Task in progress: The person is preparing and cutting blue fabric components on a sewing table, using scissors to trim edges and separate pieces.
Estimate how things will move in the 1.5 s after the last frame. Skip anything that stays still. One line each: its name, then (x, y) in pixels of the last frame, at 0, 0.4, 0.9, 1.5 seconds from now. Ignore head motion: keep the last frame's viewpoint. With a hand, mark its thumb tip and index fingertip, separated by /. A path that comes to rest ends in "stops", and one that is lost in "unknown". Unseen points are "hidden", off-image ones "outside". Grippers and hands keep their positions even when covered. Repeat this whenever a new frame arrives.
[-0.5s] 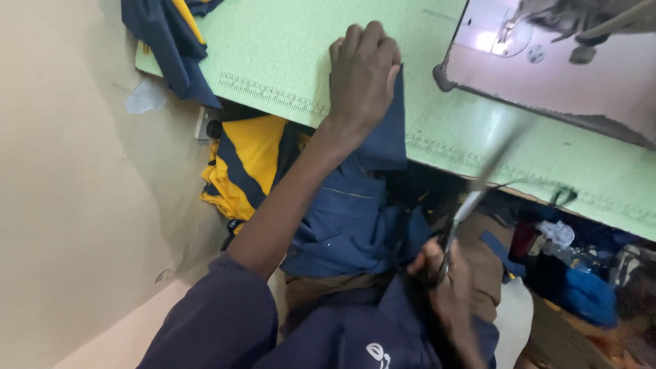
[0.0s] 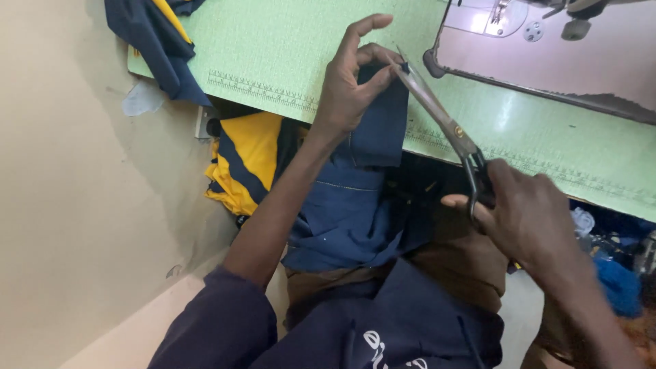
black-handled tailor's scissors: (458, 138) (472, 144) (630, 124) (629, 128)
rectangular blue fabric piece: (379, 115) (380, 114) (370, 85) (355, 44)
left hand: (398, 67)/(387, 20) (401, 60)/(379, 8) unknown
right hand: (446, 202)/(494, 196) (458, 199)/(492, 202) (594, 162)/(622, 165) (365, 83)/(368, 74)

